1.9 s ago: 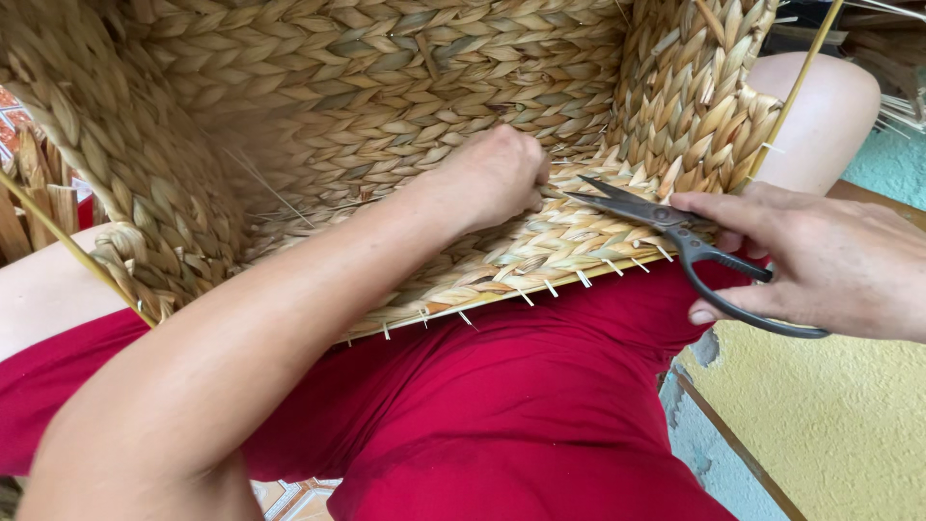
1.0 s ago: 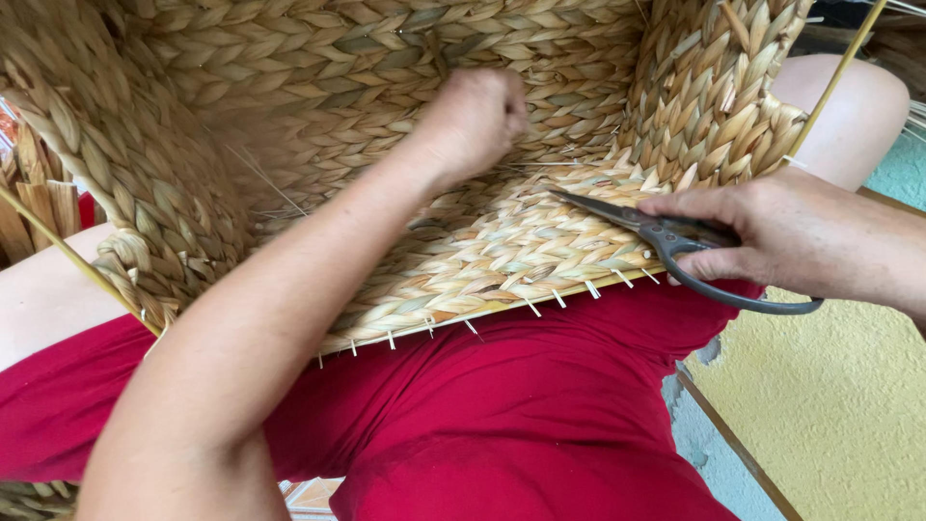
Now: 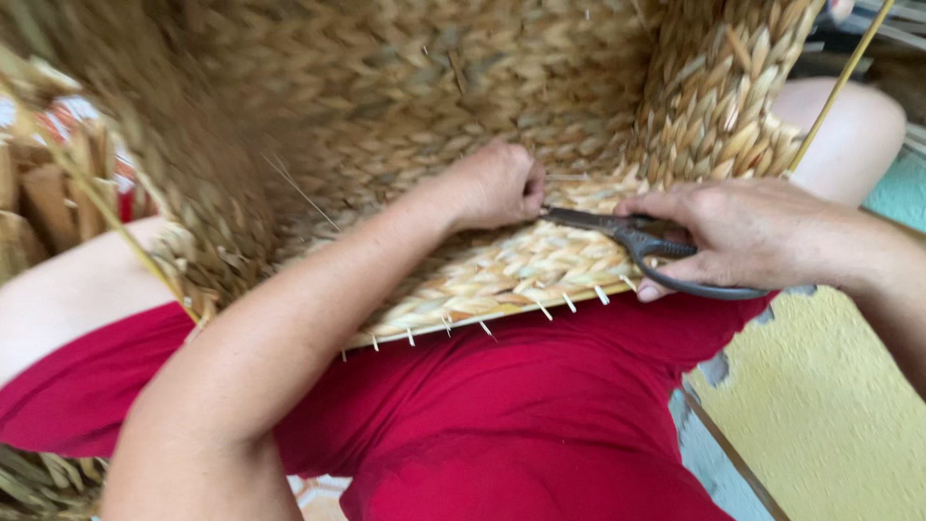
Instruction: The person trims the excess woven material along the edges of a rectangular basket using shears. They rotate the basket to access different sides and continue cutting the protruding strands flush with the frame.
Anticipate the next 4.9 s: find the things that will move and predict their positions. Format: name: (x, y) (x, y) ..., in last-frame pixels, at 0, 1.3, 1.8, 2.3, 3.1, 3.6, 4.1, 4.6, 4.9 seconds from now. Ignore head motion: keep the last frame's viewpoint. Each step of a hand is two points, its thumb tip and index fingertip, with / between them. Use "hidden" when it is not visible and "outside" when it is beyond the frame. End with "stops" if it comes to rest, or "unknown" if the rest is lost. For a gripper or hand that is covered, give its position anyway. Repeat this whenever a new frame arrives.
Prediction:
dark metal shears: (637, 239) (587, 243) (560, 252) (557, 259) (522, 242) (484, 271) (510, 244) (479, 253) (481, 255)
left hand: (530, 201)/(527, 205) (459, 237)/(459, 235) (459, 241)/(455, 234) (443, 206)/(441, 207) (395, 248)/(385, 239) (367, 208)/(359, 199) (390, 235)/(384, 219) (376, 232)/(372, 212) (374, 231)/(367, 206)
right hand: (634, 303)/(622, 206) (593, 303)/(558, 217) (571, 285)/(527, 226) (568, 278)/(529, 237) (524, 305)/(490, 230) (481, 314)/(451, 255) (513, 296)/(480, 227) (479, 298)/(454, 248) (485, 294)/(458, 243)

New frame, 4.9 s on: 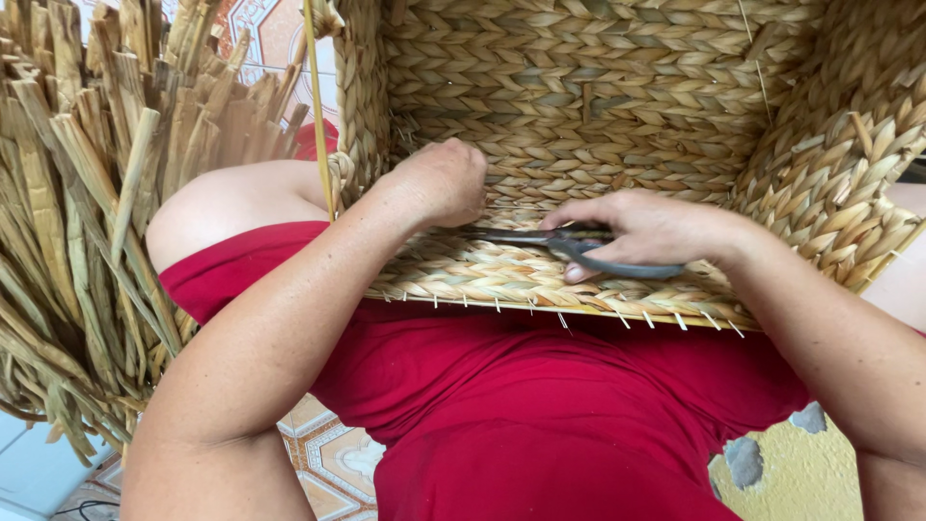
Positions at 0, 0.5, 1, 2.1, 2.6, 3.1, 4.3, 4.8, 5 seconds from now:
dark metal shears: (567, 246) (544, 247) (546, 219) (527, 211) (476, 204) (477, 200) (502, 219) (477, 221) (523, 211)
left hand: (467, 197)/(464, 173) (459, 175)/(459, 160) (436, 196)/(432, 182) (427, 155)/(427, 147) (424, 179)/(423, 155) unknown
right hand: (565, 282)/(543, 230) (540, 274)/(520, 225) (538, 254)/(527, 198) (518, 249)/(509, 194) (461, 232)/(462, 192) (463, 228)/(462, 193) (496, 254)/(484, 206) (463, 247)/(457, 206) (519, 259)/(501, 198)

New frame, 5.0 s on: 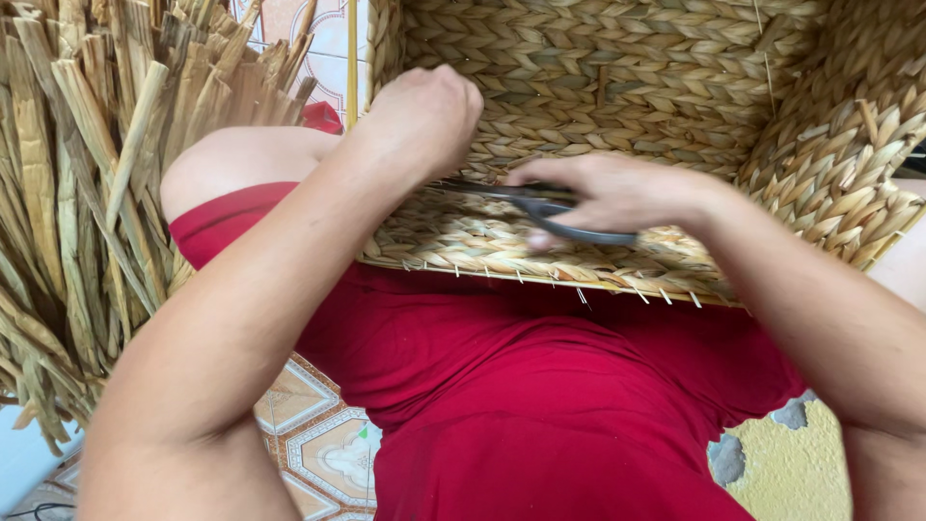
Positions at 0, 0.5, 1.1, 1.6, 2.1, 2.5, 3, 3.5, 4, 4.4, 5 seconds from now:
dark metal shears: (535, 203) (566, 244) (693, 237) (700, 324) (695, 325) (677, 323) (842, 298) (775, 291) (730, 291) (725, 289) (713, 288)
left hand: (445, 129)/(448, 119) (433, 201)/(429, 195) (481, 193)/(489, 197) (552, 275)/(550, 263) (561, 281)/(543, 261) (566, 269)/(564, 255) (530, 186)/(530, 189) (622, 226)/(622, 218) (626, 243)/(616, 239) (618, 235)/(605, 237) (619, 235)/(611, 234)
right hand: (532, 250)/(513, 190) (579, 290)/(531, 227) (690, 302)/(668, 208) (707, 394)/(676, 286) (699, 394)/(669, 287) (692, 371)/(648, 283) (808, 354)/(823, 267) (775, 350)/(781, 260) (741, 315)/(715, 271) (730, 308)/(701, 264) (726, 314)/(699, 265)

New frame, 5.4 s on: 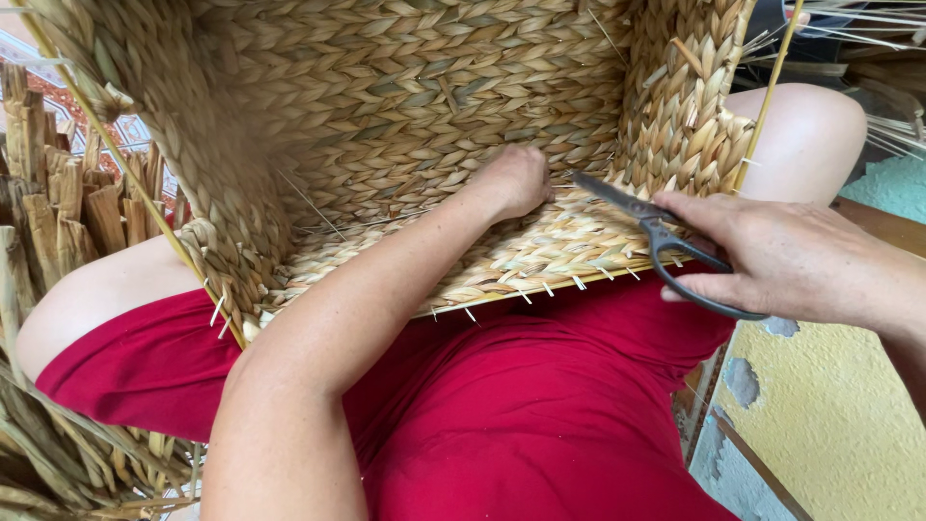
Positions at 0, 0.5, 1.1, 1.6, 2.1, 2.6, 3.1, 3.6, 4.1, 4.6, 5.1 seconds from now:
dark metal shears: (657, 224) (636, 215) (644, 213) (609, 213) (777, 263) (768, 280) (750, 269) (779, 199) (713, 171) (784, 140) (757, 84)
left hand: (550, 193)/(534, 186) (538, 167)/(545, 155) (529, 174)/(522, 171) (536, 162)/(543, 153) (606, 216)/(603, 214) (635, 223)/(619, 210) (610, 166)/(599, 173) (648, 180)/(634, 179) (646, 147)/(635, 150) (77, 143)/(76, 139) (191, 259)/(94, 211)
right hand: (671, 288)/(666, 191) (642, 274)/(649, 204) (660, 257)/(666, 183) (609, 238)/(608, 208) (794, 327)/(759, 238) (787, 332)/(756, 255) (760, 321)/(721, 242) (822, 243)/(780, 173) (763, 194)/(764, 162) (764, 183)/(783, 135) (720, 111)/(756, 62)

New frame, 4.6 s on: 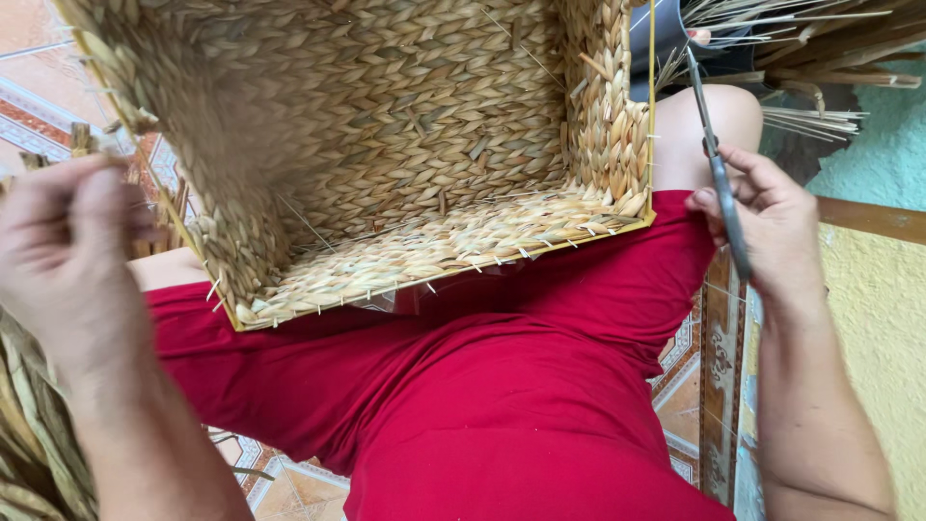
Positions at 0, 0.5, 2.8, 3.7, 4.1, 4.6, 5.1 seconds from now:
rectangular woven basket: (398, 127) (398, 127) (432, 155) (445, 141) stops
dark metal shears: (715, 156) (675, 109) (487, 285) (443, 299) (517, 285) (519, 282) (594, 296)
left hand: (104, 175)/(103, 172) (193, 278)/(116, 237) (356, 208)/(353, 212) (375, 255)/(374, 242) (411, 228)/(430, 210) (467, 222)/(461, 222) (520, 193)/(518, 186)
right hand: (702, 195)/(715, 153) (647, 133)/(673, 92) (495, 309)/(485, 261) (453, 327)/(429, 275) (517, 340)/(518, 265) (521, 315)/(518, 255) (579, 366)/(606, 268)

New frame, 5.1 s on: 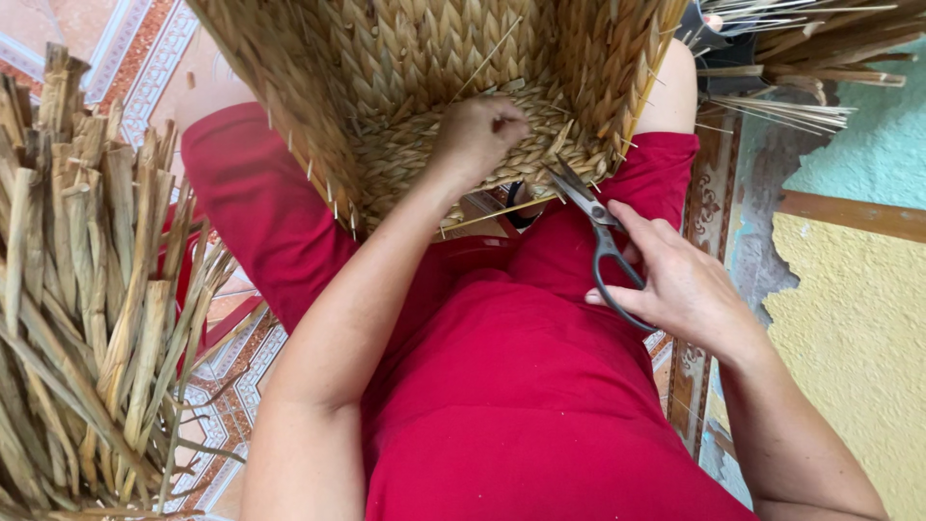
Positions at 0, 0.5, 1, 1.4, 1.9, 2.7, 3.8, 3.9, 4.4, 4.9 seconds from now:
dark metal shears: (602, 229) (598, 211) (605, 220) (614, 197) (534, 149) (537, 181) (503, 173) (503, 168) (495, 158) (552, 165)
left hand: (525, 130)/(523, 124) (560, 155)/(549, 151) (500, 68)/(496, 67) (472, 84)/(488, 93) (488, 93)/(492, 85) (434, 108)/(434, 112) (462, 123)/(460, 126) (456, 113)/(459, 119) (386, 87)/(394, 100) (396, 80)/(398, 74)
right hand: (583, 300)/(614, 202) (594, 271)/(611, 190) (607, 270)/(616, 192) (612, 257)/(632, 181) (537, 187)/(558, 130) (541, 222)/(548, 153) (510, 214)/(516, 158) (507, 205)/(511, 158) (506, 193)/(503, 140) (553, 194)/(554, 141)

